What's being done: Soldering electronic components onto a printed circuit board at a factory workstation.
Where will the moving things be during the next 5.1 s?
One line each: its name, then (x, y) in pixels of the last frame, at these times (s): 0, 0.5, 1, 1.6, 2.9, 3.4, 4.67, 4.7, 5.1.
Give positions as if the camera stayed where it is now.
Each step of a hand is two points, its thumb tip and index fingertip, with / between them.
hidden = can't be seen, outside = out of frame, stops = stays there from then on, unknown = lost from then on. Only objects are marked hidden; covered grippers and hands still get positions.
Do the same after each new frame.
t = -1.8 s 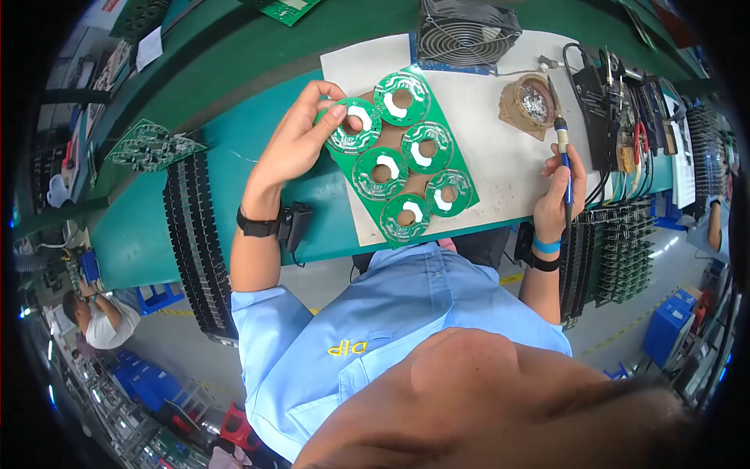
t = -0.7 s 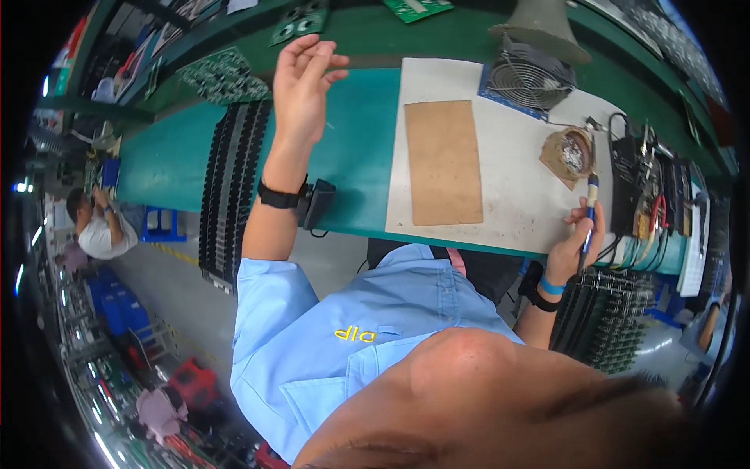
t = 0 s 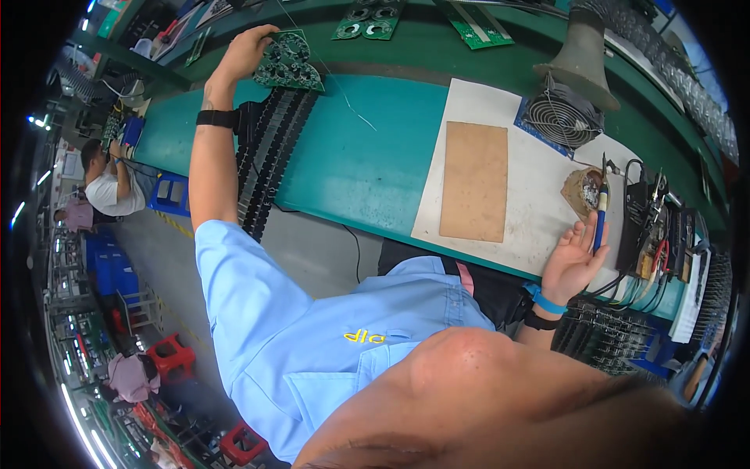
green six-ring circuit board panel: (287, 63) (241, 65) (316, 136) (411, 121) (456, 173) (452, 179) (472, 167) stops
brown cardboard sheet: (475, 181) (475, 181) (479, 178) (511, 213) (484, 170) (485, 180) (477, 181) stops
left hand: (267, 40)/(275, 27) (220, 45)/(222, 34) (270, 106)/(287, 94) (362, 116)/(369, 106) (446, 171)/(453, 156) (443, 169)/(457, 155) (481, 202)/(493, 139) stops
right hand: (608, 248)/(603, 220) (469, 233)/(499, 193) (456, 222)/(479, 180) (488, 271)/(506, 229) (472, 236)/(485, 190) (488, 249)/(477, 197) (499, 238)/(476, 216) (499, 243)/(476, 221) (588, 248)/(573, 220)

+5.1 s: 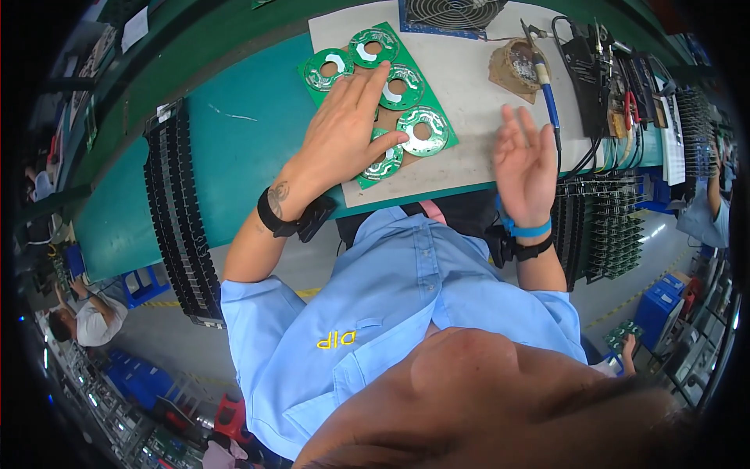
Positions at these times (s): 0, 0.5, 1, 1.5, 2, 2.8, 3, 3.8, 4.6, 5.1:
blue-handled soldering iron: (545, 81) (578, 109) (559, 130) (448, 145) (479, 180) (467, 193) (465, 190) (462, 188) (465, 176) (465, 178)
thin silver solder wire: (230, 115) (234, 118) (241, 134) (251, 157) (255, 148) (261, 135) (261, 136) (263, 138) (261, 139) (263, 133)
left hand: (401, 134)/(389, 66) (224, 120)/(231, 110) (331, 171)/(330, 165) (405, 203)/(406, 194) (371, 181)/(369, 176) (372, 178)/(372, 177) (373, 179)/(372, 177) (379, 177)/(379, 176) stops
right hand: (549, 131)/(519, 106) (588, 151)/(588, 124) (552, 163)/(561, 139) (432, 193)/(448, 160) (502, 215)/(493, 189) (473, 209)/(475, 193) (473, 208)/(474, 191) (472, 206)/(472, 190) (481, 193)/(477, 178) (480, 194)/(476, 179)

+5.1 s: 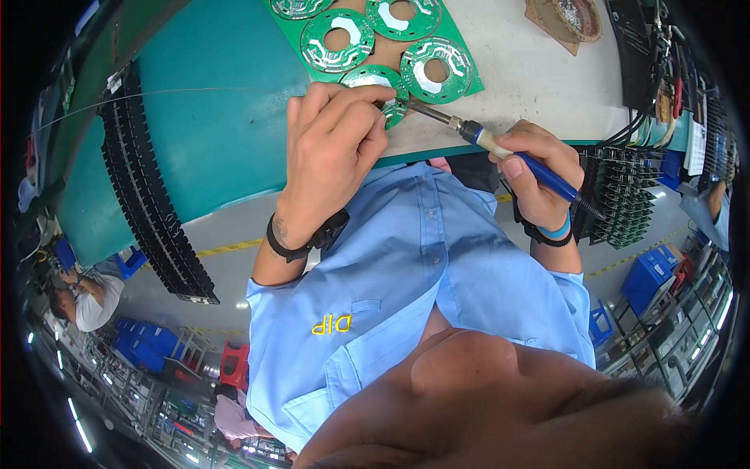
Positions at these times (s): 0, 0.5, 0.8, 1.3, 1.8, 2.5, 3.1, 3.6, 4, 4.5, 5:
blue-handled soldering iron: (493, 144) (491, 158) (504, 163) (598, 95) (501, 163) (493, 156) (495, 153) (497, 152) (507, 155) (496, 156) (517, 146)
thin silver solder wire: (211, 89) (213, 95) (213, 88) (210, 81) (219, 49) (221, 41) (231, 24) (230, 30) (226, 38) (226, 48) hidden
left hand: (373, 123)/(374, 122) (374, 124)/(375, 122) (372, 123)/(373, 124) (361, 109)/(367, 100) (374, 107)/(380, 98) stops
right hand: (504, 159)/(499, 138) (499, 172)/(497, 151) (511, 179)/(512, 156) (582, 118)/(591, 103) (505, 185)/(511, 164) (496, 177)/(499, 160) (500, 168)/(497, 156) (502, 167)/(501, 154) (512, 173)/(515, 153) (503, 174)/(504, 158) unknown

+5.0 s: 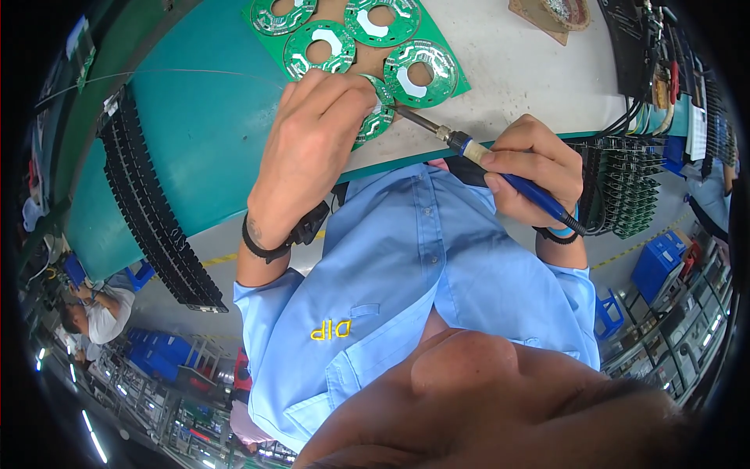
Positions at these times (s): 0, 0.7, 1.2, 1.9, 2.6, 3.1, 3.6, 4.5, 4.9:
blue-handled soldering iron: (504, 145) (532, 129) (519, 156) (481, 161) (504, 138) (485, 131) (479, 134) (470, 146) (468, 148)
thin silver solder wire: hidden hidden (211, 109) (214, 98) (208, 33) (209, 54) (203, 63) (212, 15) (214, 22)

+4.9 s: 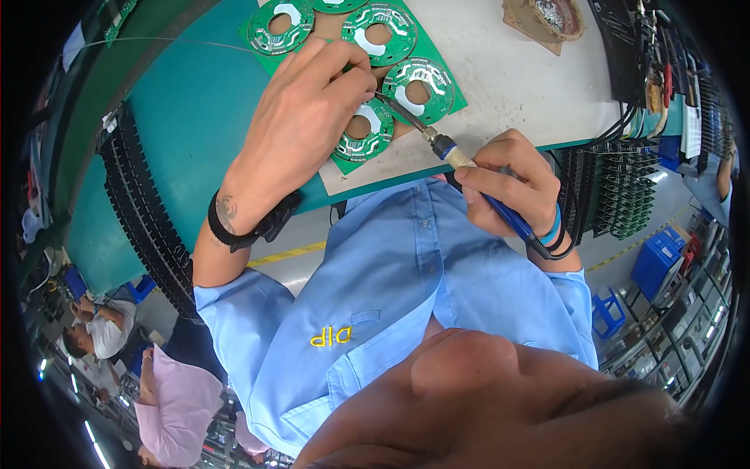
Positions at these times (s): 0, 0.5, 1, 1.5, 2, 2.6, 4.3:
blue-handled soldering iron: (462, 163) (462, 162) (494, 149) (483, 143) (485, 143) (506, 125) (433, 126)
thin silver solder wire: (209, 43) (200, 71) (208, 76) (210, 74) (211, 75) (192, 79) hidden
left hand: (361, 99)/(366, 86) (353, 90)/(346, 80) (360, 100)/(363, 88) (356, 117)/(368, 92) (356, 117)/(371, 91) (344, 78)/(343, 68) unknown
right hand: (474, 177)/(461, 173) (474, 177)/(464, 172) (506, 168)/(506, 145) (498, 156)/(495, 137) (496, 157)/(494, 136) (514, 142)/(518, 121) (446, 148)/(445, 125)

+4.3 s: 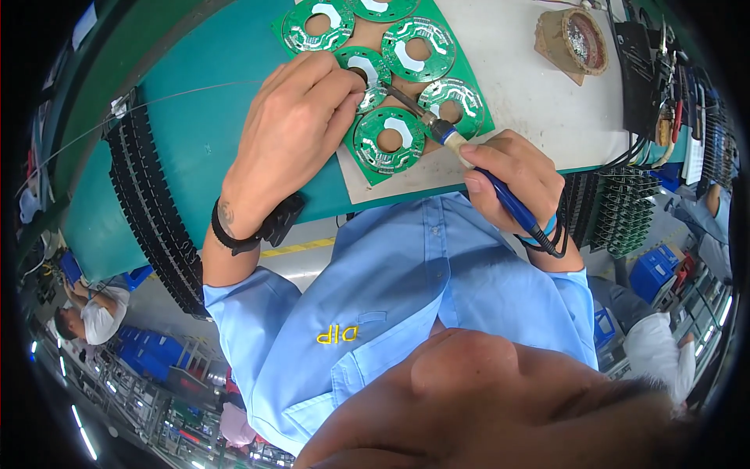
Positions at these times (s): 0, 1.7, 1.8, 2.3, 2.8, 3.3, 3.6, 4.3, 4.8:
blue-handled soldering iron: (459, 147) (478, 129) (491, 137) (602, 116) (497, 145) (475, 136) (474, 132) (472, 133) (492, 137)
thin silver solder wire: hidden (203, 86) (199, 93) (200, 69) (201, 46) (203, 52) (204, 47) (203, 67) (203, 80)
right hand: (469, 169)/(471, 147) (491, 150)/(486, 131) (506, 156)/(500, 138) (607, 144)/(604, 121) (509, 171)/(511, 152) (488, 163)/(486, 144) (491, 162)/(485, 143) (489, 162)/(484, 143) (501, 159)/(498, 138)

